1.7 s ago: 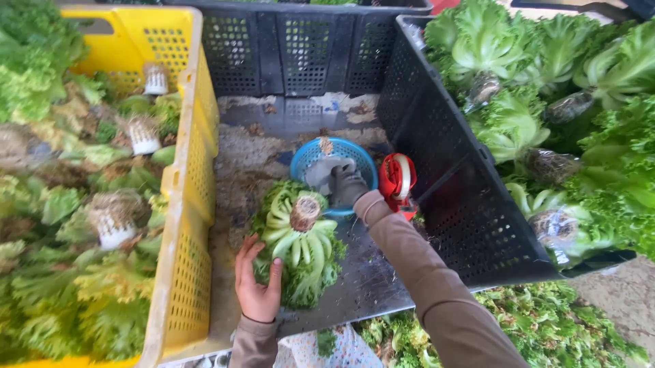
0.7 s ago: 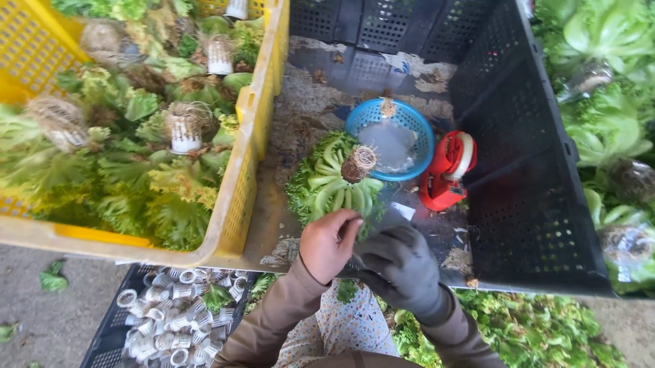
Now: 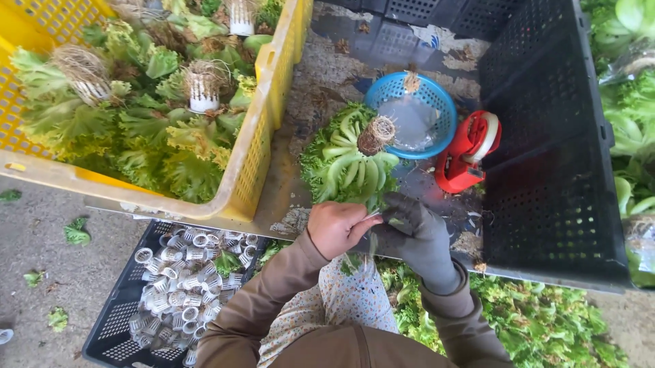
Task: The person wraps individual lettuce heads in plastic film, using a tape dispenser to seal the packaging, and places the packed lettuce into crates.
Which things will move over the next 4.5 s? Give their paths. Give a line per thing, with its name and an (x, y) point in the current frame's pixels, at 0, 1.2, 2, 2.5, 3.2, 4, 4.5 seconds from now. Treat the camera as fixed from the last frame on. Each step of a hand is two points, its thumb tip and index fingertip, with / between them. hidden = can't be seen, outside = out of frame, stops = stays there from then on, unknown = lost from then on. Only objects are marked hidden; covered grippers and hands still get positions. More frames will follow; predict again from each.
trimmed green lettuce head: (350, 158) (356, 180) (352, 183) (352, 188) (365, 186) (363, 191) (359, 193)
clear plastic bag: (375, 227) (396, 109) (393, 141) (387, 141) (355, 128) (351, 150) (351, 147)
left hand: (377, 218)/(355, 226) (367, 116)/(357, 114) (389, 174)/(409, 118) (399, 161)/(398, 144) (372, 132)/(368, 114) (360, 142)/(368, 152) (373, 155)/(365, 149)
right hand: (373, 226)/(388, 197) (399, 121)/(403, 118) (366, 180)/(392, 165) (390, 175)/(382, 170) (479, 157)/(483, 148) (419, 183)/(412, 180) (379, 178)/(379, 179)

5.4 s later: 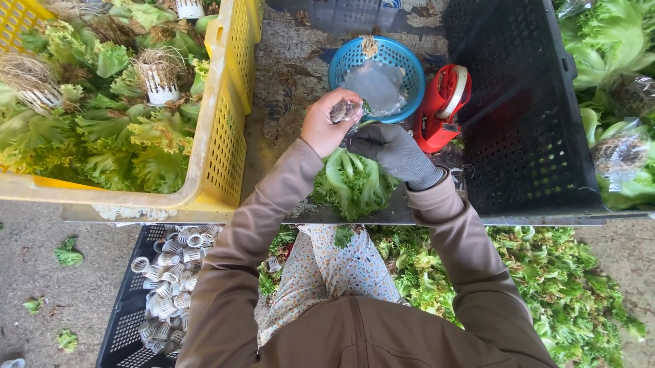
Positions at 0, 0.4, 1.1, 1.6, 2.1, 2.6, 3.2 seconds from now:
trimmed green lettuce head: (352, 172) (347, 170) (345, 168) (342, 172) (349, 175) (344, 168) (356, 187)
clear plastic bag: (345, 110) (343, 124) (335, 114) (338, 117) (348, 121) (332, 110) (343, 137)
left hand: (363, 112)/(361, 100) (346, 155)/(364, 102) (353, 120)/(354, 91) (356, 131)/(349, 115) (376, 138)/(366, 112) (352, 113)/(350, 98) (366, 142)/(362, 116)
right hand: (346, 149)/(345, 146) (365, 119)/(357, 121) (361, 140)/(363, 133) (346, 149)/(352, 147) (370, 124)/(365, 127) (370, 151)/(375, 147) (355, 136)/(358, 121)

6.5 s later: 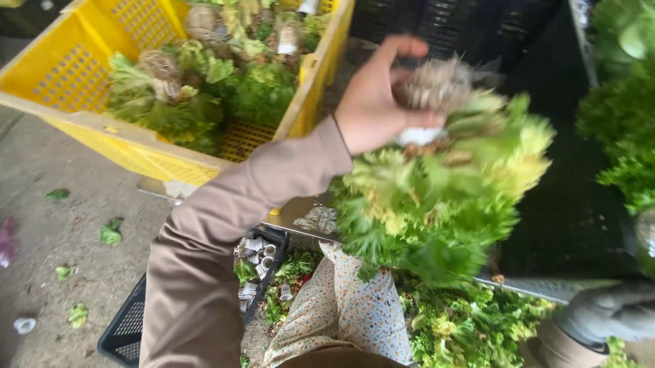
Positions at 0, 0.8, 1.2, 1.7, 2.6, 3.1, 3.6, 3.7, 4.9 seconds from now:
leafy lettuce head with long roots: (440, 174) (377, 202) (380, 206) (388, 206) (386, 194) (377, 212) (377, 213) (376, 209) (381, 212)
white plastic net cup: (421, 133) (393, 181) (398, 184) (402, 181) (385, 166) (392, 190) (396, 186) (389, 181) (382, 185)
yellowish lettuce leaves: hidden hidden (406, 217) (471, 227) (517, 342) hidden hidden hidden hidden
left hand: (443, 121)/(425, 51) (416, 167)/(398, 143) (419, 173)/(404, 147) (423, 166)/(404, 142) (395, 149)/(390, 121) (403, 179)/(420, 154) (416, 168)/(394, 148) (407, 164)/(387, 140) (390, 167)/(397, 150)
right hand: outside (377, 183)/(429, 159) (396, 186)/(413, 170) (471, 196)/(468, 190) (485, 288)/(476, 276) (398, 215)/(435, 165) (402, 189)/(419, 188) (410, 180)/(416, 174) (455, 187)/(445, 167)

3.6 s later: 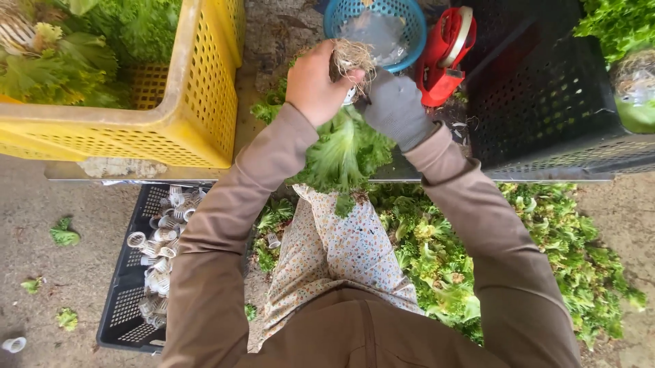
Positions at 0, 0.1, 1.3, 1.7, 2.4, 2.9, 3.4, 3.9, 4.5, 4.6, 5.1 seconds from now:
leafy lettuce head with long roots: (338, 135) (336, 131) (340, 133) (333, 132) (335, 129) (334, 145) (345, 137) (357, 139) (349, 126) (344, 117) (344, 140)
white plastic net cup: (350, 95) (340, 91) (332, 93) (337, 100) (335, 91) (345, 105) (345, 98) (365, 96) (338, 75) (329, 64) (349, 109)
wilted brown-stemmed leaf: hidden hidden (393, 77) (441, 249) hidden hidden hidden hidden hidden hidden hidden
left hand: (368, 69)/(339, 50) (357, 64)/(329, 41) (337, 71)/(341, 48) (343, 76)/(360, 38) (353, 68)/(329, 41) (365, 77)/(343, 57) (358, 79)/(344, 46) (372, 75)/(373, 30) (341, 56)/(332, 36) (324, 44)/(311, 10) (344, 93)/(363, 36)
right hand: (359, 100)/(378, 95) (365, 88)/(371, 80) (415, 81)/(401, 59) (405, 154)/(395, 140) (389, 95)/(386, 67) (335, 123)/(358, 105) (380, 105)/(376, 98) (396, 141)/(412, 113) (407, 95)/(401, 96) (442, 119)/(439, 144) (428, 146)/(437, 140)

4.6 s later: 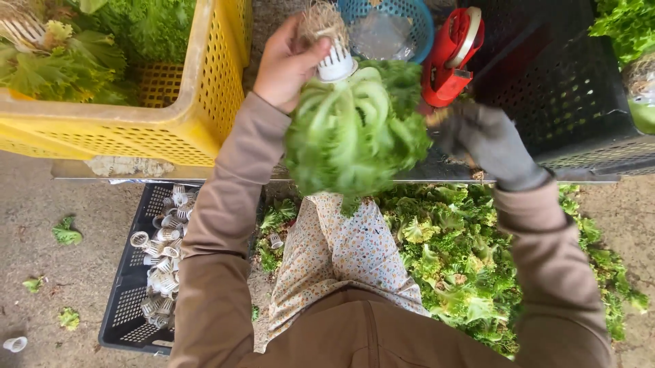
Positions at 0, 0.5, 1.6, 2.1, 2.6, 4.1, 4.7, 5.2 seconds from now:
leafy lettuce head with long roots: (350, 118) (350, 140) (321, 131) (329, 131) (347, 101) (350, 80) (346, 125) (321, 108)
white plastic net cup: (336, 64) (355, 109) (368, 117) (383, 109) hidden hidden hidden hidden
green lettuce leaf: hidden hidden hidden hidden hidden hidden (371, 133) (484, 186)
left hand: (331, 45)/(318, 11) (351, 94)/(370, 37) (365, 133)/(363, 121) (378, 129)/(373, 116) (324, 67)/(318, 63) (305, 43)/(303, 39) (343, 93)/(334, 92) (266, 78)/(274, 74)
right hand: (448, 120)/(445, 144) (434, 146)/(443, 141) (359, 142)/(378, 112) (378, 142)/(385, 102) (389, 255)/(396, 240) (389, 109)/(425, 74) (364, 87)/(368, 85) (446, 161)/(434, 166)

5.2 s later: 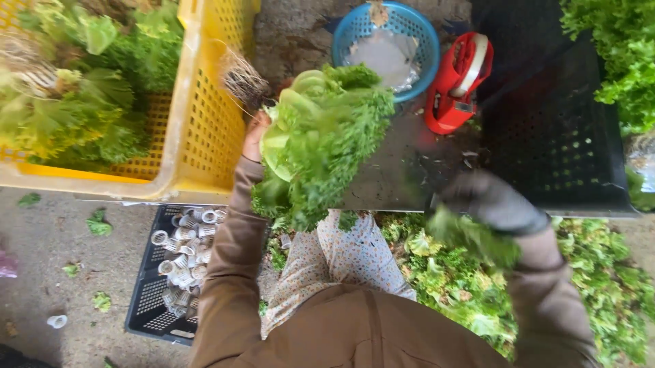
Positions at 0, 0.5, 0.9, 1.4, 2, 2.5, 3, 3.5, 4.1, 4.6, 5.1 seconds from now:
leafy lettuce head with long roots: (317, 138) (321, 132) (318, 140) (303, 128) stops
clear plastic bag: hidden hidden (378, 61) (395, 64) (401, 159) (407, 162) (393, 187) (367, 197) (341, 209) (436, 141) (380, 71)
left hand: (263, 109)/(273, 103) (300, 120)/(295, 103) (313, 122)/(305, 120) (267, 115)/(270, 102) (331, 152)/(330, 135) (378, 204)/(375, 199) (395, 206)/(362, 145) (365, 187)/(360, 181) (321, 165)/(339, 166) (368, 106)/(361, 94) (350, 58)/(346, 61)
right hand: (434, 207)/(422, 210) (417, 134)/(415, 115) (369, 79)/(373, 69) (402, 47)/(400, 47) (413, 140)/(425, 128) (421, 163)/(432, 162) (403, 195)/(407, 184) (373, 186)/(386, 162) (360, 177)/(358, 169) (387, 107)/(377, 99) (384, 79)/(379, 88)

